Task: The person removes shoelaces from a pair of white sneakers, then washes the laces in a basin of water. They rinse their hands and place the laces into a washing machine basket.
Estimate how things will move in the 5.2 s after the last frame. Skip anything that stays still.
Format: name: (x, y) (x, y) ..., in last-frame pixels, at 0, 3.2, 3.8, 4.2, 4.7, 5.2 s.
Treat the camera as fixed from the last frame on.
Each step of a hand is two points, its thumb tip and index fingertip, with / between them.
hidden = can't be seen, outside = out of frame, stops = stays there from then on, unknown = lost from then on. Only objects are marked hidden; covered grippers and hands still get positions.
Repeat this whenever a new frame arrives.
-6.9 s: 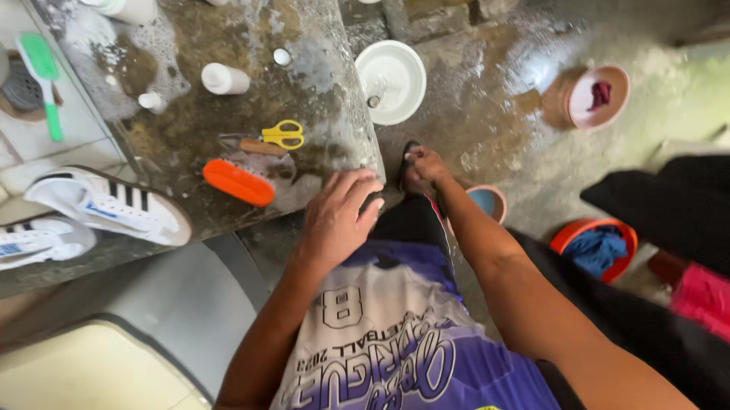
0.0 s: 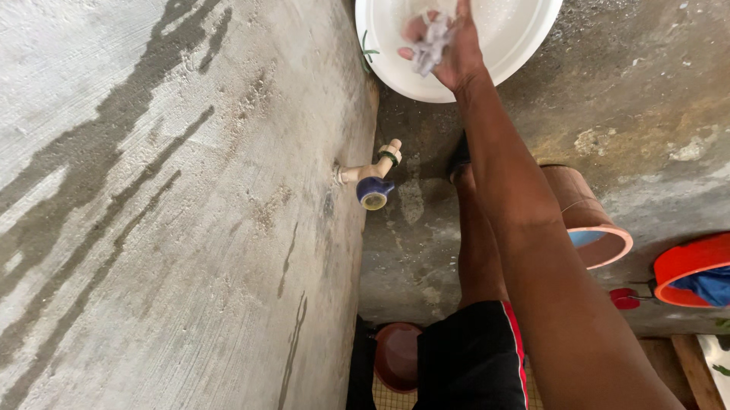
bunch of white shoelaces: (431, 43) (423, 31) outside outside hidden hidden
right hand: (458, 2)/(429, 15) (421, 46)/(431, 39) (439, 63)/(459, 24) (485, 129)/(501, 92) (580, 239)/(614, 188) outside

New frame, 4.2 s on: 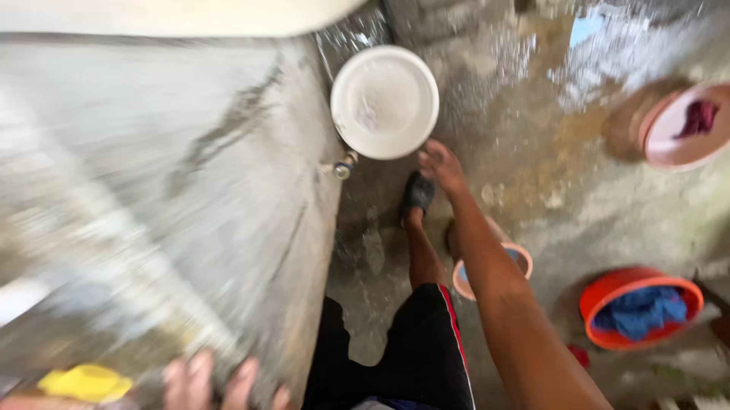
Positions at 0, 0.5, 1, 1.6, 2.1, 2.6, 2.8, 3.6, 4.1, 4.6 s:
right hand: (427, 154)/(433, 139) (459, 145)/(462, 117) (243, 312)/(234, 282) (202, 363)/(199, 356) (199, 323)/(205, 299) (215, 322)/(222, 308) (210, 335)/(216, 322) (170, 324)/(178, 308) outside outside

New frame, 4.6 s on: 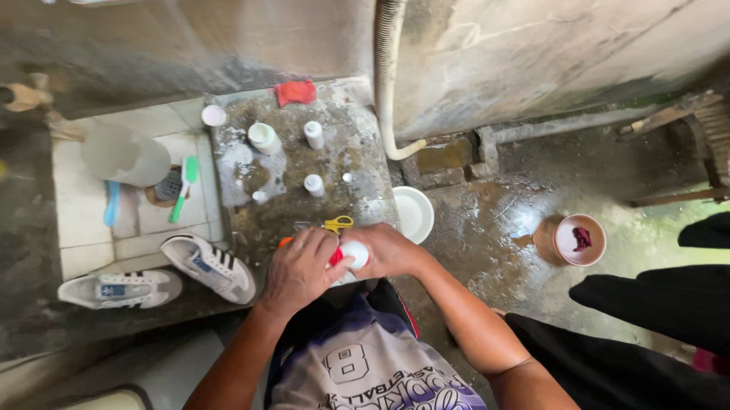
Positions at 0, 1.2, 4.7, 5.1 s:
white plastic bottle with red and blue label: (354, 256) (401, 234) (418, 286) (430, 245)
red bottle cap: (336, 257) (359, 246) hidden (431, 222)
left hand: (350, 262)/(336, 244) (363, 250)/(351, 234) (429, 223)/(413, 218) (442, 222)/(424, 214)
right hand: (352, 273)/(341, 247) (372, 243)/(374, 229) (417, 286)/(423, 277) (423, 243)/(426, 239)

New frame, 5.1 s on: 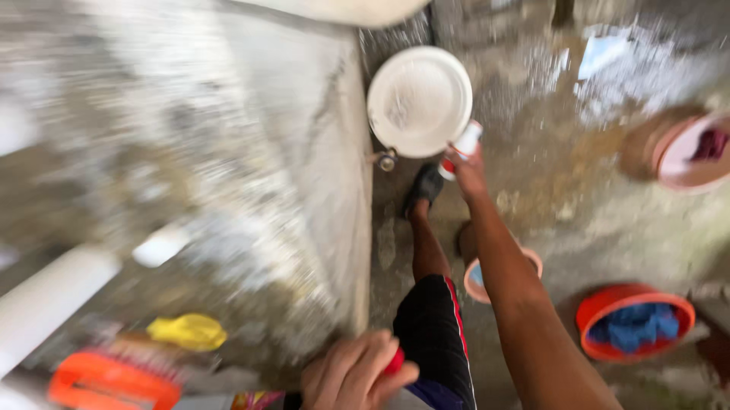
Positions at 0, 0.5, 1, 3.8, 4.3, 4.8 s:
white plastic bottle with red and blue label: (461, 149) outside outside hidden hidden hidden
red bottle cap: (394, 361) outside outside hidden hidden hidden
left hand: (421, 358)/(395, 326) outside outside unknown
right hand: (449, 150)/(460, 139) (680, 350)/outside outside outside outside (583, 301)/(577, 290)

